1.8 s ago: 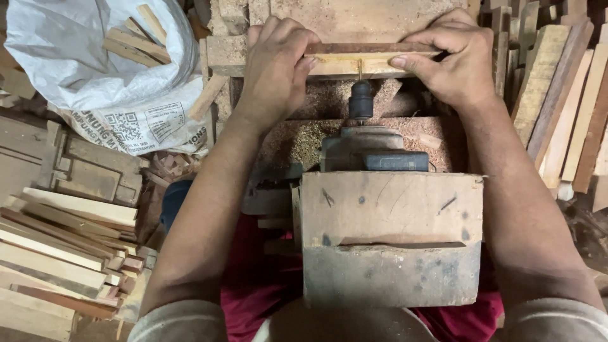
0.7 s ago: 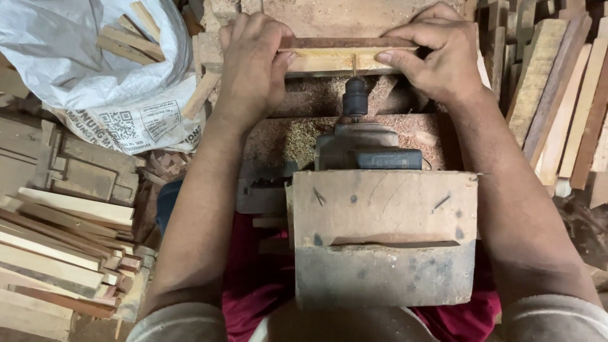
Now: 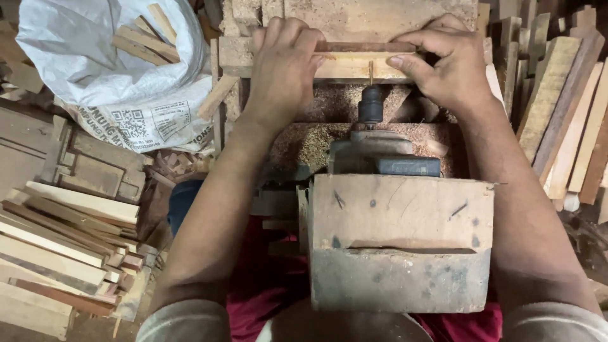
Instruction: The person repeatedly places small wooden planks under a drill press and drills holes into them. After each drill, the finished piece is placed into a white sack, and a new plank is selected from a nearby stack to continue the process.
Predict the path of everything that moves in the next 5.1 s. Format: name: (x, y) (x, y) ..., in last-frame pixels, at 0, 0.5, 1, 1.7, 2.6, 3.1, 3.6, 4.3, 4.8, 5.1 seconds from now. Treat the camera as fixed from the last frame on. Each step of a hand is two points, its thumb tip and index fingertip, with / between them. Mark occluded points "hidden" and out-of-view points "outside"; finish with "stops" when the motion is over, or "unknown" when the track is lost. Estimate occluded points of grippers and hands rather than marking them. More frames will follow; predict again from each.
brown wooden plank with yellowish edge: (346, 49) (342, 54) (340, 58) (326, 50) (325, 62) (309, 37) (160, 62) (152, 43) stops
left hand: (322, 52)/(321, 49) (324, 57)/(323, 56) (323, 63)/(323, 58) (303, 59)/(324, 48) (315, 61)/(327, 57) (272, 59)/(288, 34) (151, 80)/(150, 74) (153, 63)/(157, 56) (276, 62)/(282, 54) (294, 69)/(294, 60)
right hand: (389, 59)/(394, 41) (390, 60)/(396, 44) (391, 67)/(395, 46) (389, 57)/(392, 40) (389, 72)/(392, 55) (399, 42)/(399, 26) (405, 42)/(405, 26) (414, 40)/(416, 25) (454, 67)/(459, 49) (544, 97)/(551, 89)

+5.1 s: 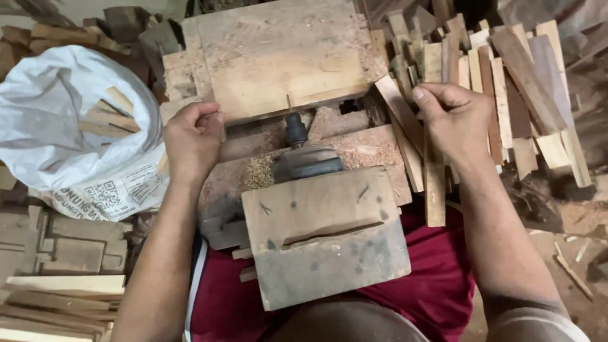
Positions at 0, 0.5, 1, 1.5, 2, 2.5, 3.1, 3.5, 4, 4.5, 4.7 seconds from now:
pinkish-brown wooden plank: (451, 81) (451, 96) (450, 63) (314, 37) (300, 77) (319, 79) stops
left hand: (219, 114)/(218, 107) (222, 115)/(221, 106) (220, 114)/(219, 107) (249, 107)/(240, 85) (241, 95)/(244, 89) (257, 98)/(258, 89) (259, 96)/(258, 79) (260, 98)/(259, 87) (257, 96)/(257, 80) (257, 94)/(255, 76) (257, 95)/(254, 74)
right hand: (414, 92)/(417, 85) (441, 102)/(458, 95) (457, 61)/(458, 80) (314, 45)/(311, 43) (321, 74)/(335, 24) (321, 85)/(326, 68) (322, 85)/(327, 69) (321, 87)/(328, 70) (323, 86)/(327, 67) (323, 86)/(323, 63) (323, 85)/(323, 62)

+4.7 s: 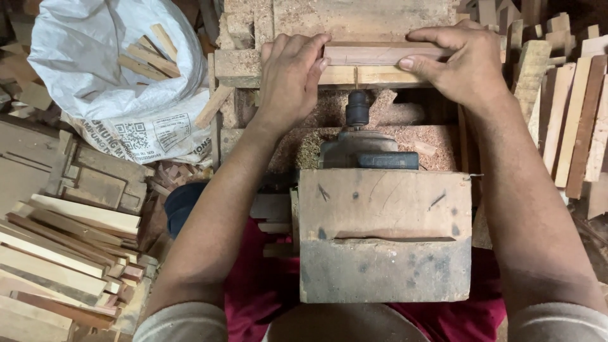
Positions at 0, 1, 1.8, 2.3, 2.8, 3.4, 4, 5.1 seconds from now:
pinkish-brown wooden plank: (399, 52) (397, 59) (397, 64) (393, 68) (377, 59) (371, 61) (363, 55) (358, 62)
left hand: (324, 60)/(326, 36) (328, 63)/(329, 51) (323, 70)/(330, 60) (325, 76)/(330, 67) (324, 65)/(319, 56) (322, 66)/(319, 56) (304, 62)/(300, 56) (298, 69)/(306, 63)
right hand: (402, 64)/(409, 37) (399, 66)/(411, 47) (400, 70)/(414, 52) (402, 75)/(411, 57) (385, 66)/(398, 47) (382, 67)/(397, 50) (389, 63)/(399, 45) (387, 70)/(396, 51)

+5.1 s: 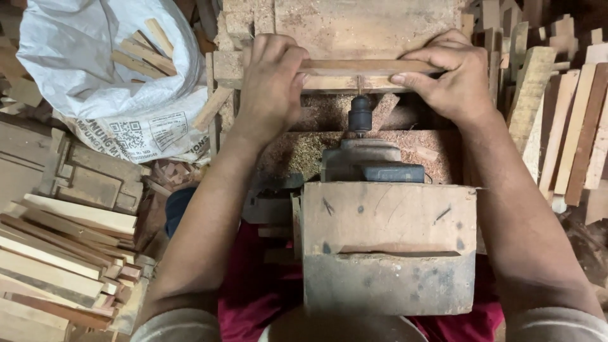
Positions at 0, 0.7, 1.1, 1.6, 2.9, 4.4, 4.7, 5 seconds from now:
pinkish-brown wooden plank: (361, 67) (351, 65) (349, 67) (335, 59) (317, 63) (322, 60) (266, 33) (176, 45)
left hand: (299, 73)/(308, 67) (311, 69)/(313, 65) (313, 73)/(314, 63) (315, 66)/(311, 54) (315, 66)/(321, 54) (320, 68)/(307, 37) (218, 70)/(219, 56) (159, 97)/(164, 89)
right hand: (391, 76)/(401, 57) (376, 73)/(385, 56) (378, 77)/(384, 58) (380, 69)/(388, 52) (373, 74)/(378, 52) (376, 66)/(380, 43) (387, 55)/(390, 33) (387, 51)/(395, 30)

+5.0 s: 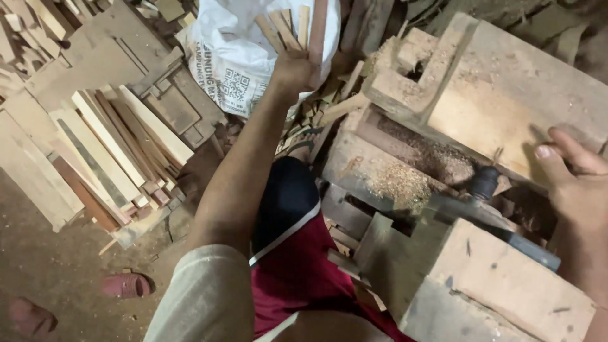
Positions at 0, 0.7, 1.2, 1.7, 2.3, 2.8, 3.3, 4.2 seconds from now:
pinkish-brown wooden plank: (317, 38) (279, 30) stops
pale cream wooden plank: hidden hidden outside outside outside outside (575, 158) (590, 174)
left hand: (304, 74)/(313, 70) (325, 64)/(322, 59) (462, 108)/(464, 106) (464, 127)/(469, 125) (466, 128)/(469, 124) (467, 121)/(466, 115) (471, 121)/(487, 98) (497, 138)/(501, 134)
right hand: (539, 144)/(552, 131) (552, 143)/(565, 131) (591, 205)/(600, 194) outside outside outside (535, 162)/(545, 142) (540, 166)/(567, 155)

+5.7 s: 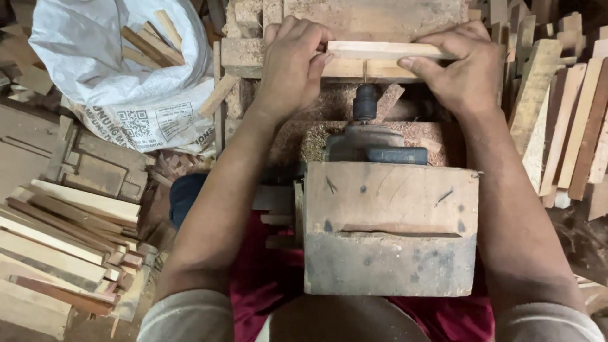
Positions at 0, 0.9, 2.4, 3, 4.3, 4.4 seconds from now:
pale cream wooden plank: (399, 50) (390, 51) (366, 51) (356, 55) (339, 54) (338, 54)
left hand: (328, 55)/(329, 50) (329, 57)/(332, 44) (319, 54)/(314, 46) (310, 60)/(314, 50) (325, 58)/(321, 45) (325, 60)/(322, 49)
right hand: (401, 60)/(416, 39) (396, 62)/(411, 40) (389, 61)/(397, 41) (389, 66)/(397, 47) (388, 64)/(393, 43) (389, 65)/(392, 45)

